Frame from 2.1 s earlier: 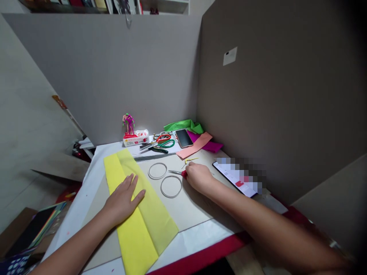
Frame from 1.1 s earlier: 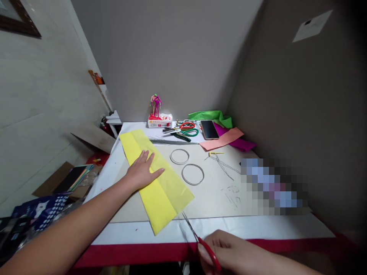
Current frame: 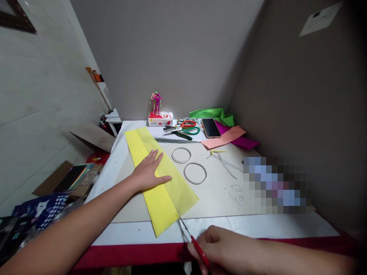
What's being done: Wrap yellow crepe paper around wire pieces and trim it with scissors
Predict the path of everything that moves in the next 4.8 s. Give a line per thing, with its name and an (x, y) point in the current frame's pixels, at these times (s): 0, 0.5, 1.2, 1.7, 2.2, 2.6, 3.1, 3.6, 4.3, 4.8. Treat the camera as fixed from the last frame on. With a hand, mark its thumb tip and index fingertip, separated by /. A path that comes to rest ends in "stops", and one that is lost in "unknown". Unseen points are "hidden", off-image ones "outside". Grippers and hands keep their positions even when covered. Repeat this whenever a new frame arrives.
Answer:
small red-handled scissors: (193, 240) (192, 239) (196, 238) (194, 233) (193, 234) (191, 233) (190, 232) (189, 231) (186, 226) (184, 221)
right hand: (184, 244)/(205, 274) (186, 243)/(204, 271) (191, 247)/(209, 269) (190, 244)/(206, 262) (190, 244)/(205, 264) (189, 246)/(202, 261) (185, 243)/(202, 264) (183, 241)/(200, 260) (179, 234)/(195, 252) (176, 229)/(192, 246)

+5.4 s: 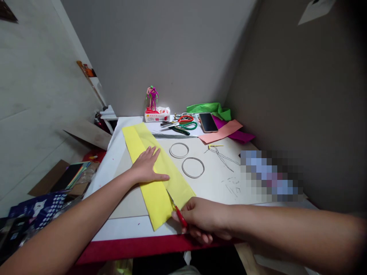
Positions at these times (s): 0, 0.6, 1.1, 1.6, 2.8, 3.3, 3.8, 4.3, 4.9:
small red-handled scissors: (177, 210) (176, 208) (175, 206) (174, 205) (171, 201) (169, 197) (168, 194) stops
right hand: (167, 216)/(185, 231) (165, 210)/(183, 226) (167, 209)/(182, 224) (167, 207)/(182, 224) (164, 204)/(178, 216) (163, 199)/(175, 214) (163, 197)/(174, 211) (163, 194)/(172, 208) (161, 192)/(173, 207)

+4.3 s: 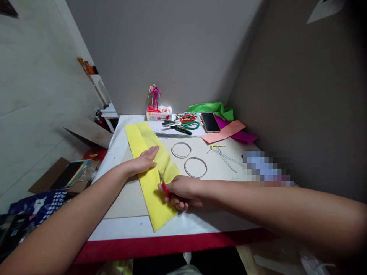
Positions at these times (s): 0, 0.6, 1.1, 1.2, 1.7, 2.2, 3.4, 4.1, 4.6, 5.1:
small red-handled scissors: (163, 185) (164, 185) (164, 184) (164, 184) (163, 181) (167, 187) outside (191, 202) (179, 193) (178, 189)
long folded yellow crepe paper: (151, 174) (151, 174) (151, 174) (151, 174) (151, 174) (151, 174) (163, 210) (145, 198) (144, 191) (144, 191)
left hand: (155, 164)/(159, 147) (157, 164)/(159, 147) (157, 164)/(159, 147) (156, 163)/(159, 147) (154, 167)/(158, 148) (155, 166)/(158, 147) (173, 172)/(162, 155) (163, 181)/(162, 159) stops
right hand: (159, 186)/(167, 198) (158, 185)/(168, 197) (157, 183)/(168, 196) (158, 184)/(168, 196) (158, 182)/(168, 194) (161, 189)/(171, 202) outside (194, 213)/(209, 209) (181, 203)/(195, 204) (181, 197)/(193, 191)

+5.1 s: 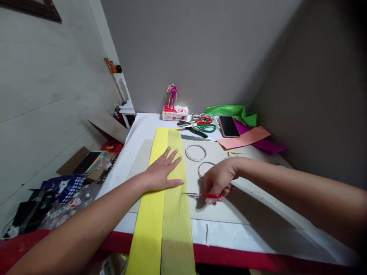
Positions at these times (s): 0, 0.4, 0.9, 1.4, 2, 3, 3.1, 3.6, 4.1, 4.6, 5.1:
small red-handled scissors: (204, 196) (205, 194) (206, 196) (203, 195) (206, 195) (195, 194) (195, 194) (191, 194) (190, 193) (190, 193) (186, 192)
right hand: (209, 206)/(220, 201) (210, 204)/(222, 200) (212, 208)/(222, 204) (207, 207)/(220, 202) (211, 208)/(224, 203) (198, 206)/(212, 202) (198, 207)/(211, 202) (194, 206)/(208, 201) (193, 206)/(206, 200) (193, 204)/(207, 199) (188, 204)/(201, 199)

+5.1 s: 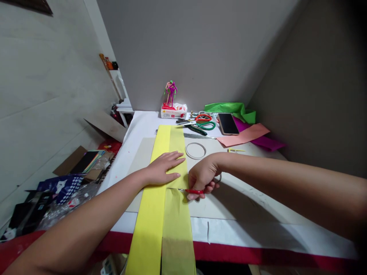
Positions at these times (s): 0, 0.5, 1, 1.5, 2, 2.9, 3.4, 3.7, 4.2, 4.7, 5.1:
small red-handled scissors: (188, 191) (186, 191) (187, 191) (200, 189) (185, 244) (195, 230) (200, 191) (212, 191) (212, 193) (168, 242) (229, 159)
small yellow crepe paper rectangle: hidden hidden (178, 227) (178, 227) (179, 237) (191, 239) (194, 177) (187, 159) (177, 154) (170, 149) (176, 154)
coiled silver wire ring: (210, 173) (210, 173) (210, 173) (210, 173) (210, 173) (210, 173) (210, 173) (210, 173) (216, 176) (167, 194) (167, 192)
left hand: (180, 176)/(187, 160) (180, 176)/(186, 160) (181, 176)/(187, 160) (181, 176)/(186, 159) (183, 178)/(188, 161) (188, 180)/(193, 163) (201, 177)/(196, 187) (183, 152)/(183, 164) (171, 146)/(174, 149) (162, 141)/(167, 142) (173, 146)/(173, 150)
right hand: (190, 203)/(204, 198) (189, 204)/(201, 197) (192, 203)/(204, 197) (206, 206)/(216, 202) (192, 256)/(176, 223) (210, 235)/(194, 217) (214, 194)/(203, 179) (229, 187)/(221, 185) (227, 194)/(225, 197) (181, 222)/(184, 228) (226, 168)/(226, 167)

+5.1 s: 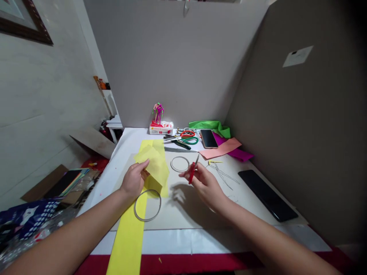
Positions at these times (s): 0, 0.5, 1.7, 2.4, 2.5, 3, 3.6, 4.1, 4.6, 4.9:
small red-handled scissors: (193, 168) (194, 178) (197, 178) (206, 170) stops
small yellow crepe paper rectangle: (154, 167) (176, 185) (158, 168) (178, 178) (180, 178) (182, 178) (185, 179) (185, 178) (186, 183) (186, 186)
left hand: (151, 160)/(152, 163) (168, 173)/(171, 173) (158, 165)/(159, 162) (170, 175)/(175, 170) (173, 178)/(179, 172) (172, 175)/(178, 179) (171, 173)/(179, 179) (168, 173)/(174, 170) (174, 178)/(176, 189) (175, 185)/(177, 195)
right hand: (188, 175)/(189, 174) (193, 188)/(194, 175) (205, 176)/(202, 179) (194, 185)/(185, 174) (195, 183)/(190, 174) (197, 176)/(191, 179) (203, 177)/(195, 174) (213, 183)/(200, 182) (212, 184)/(198, 184) (210, 183)/(197, 183)

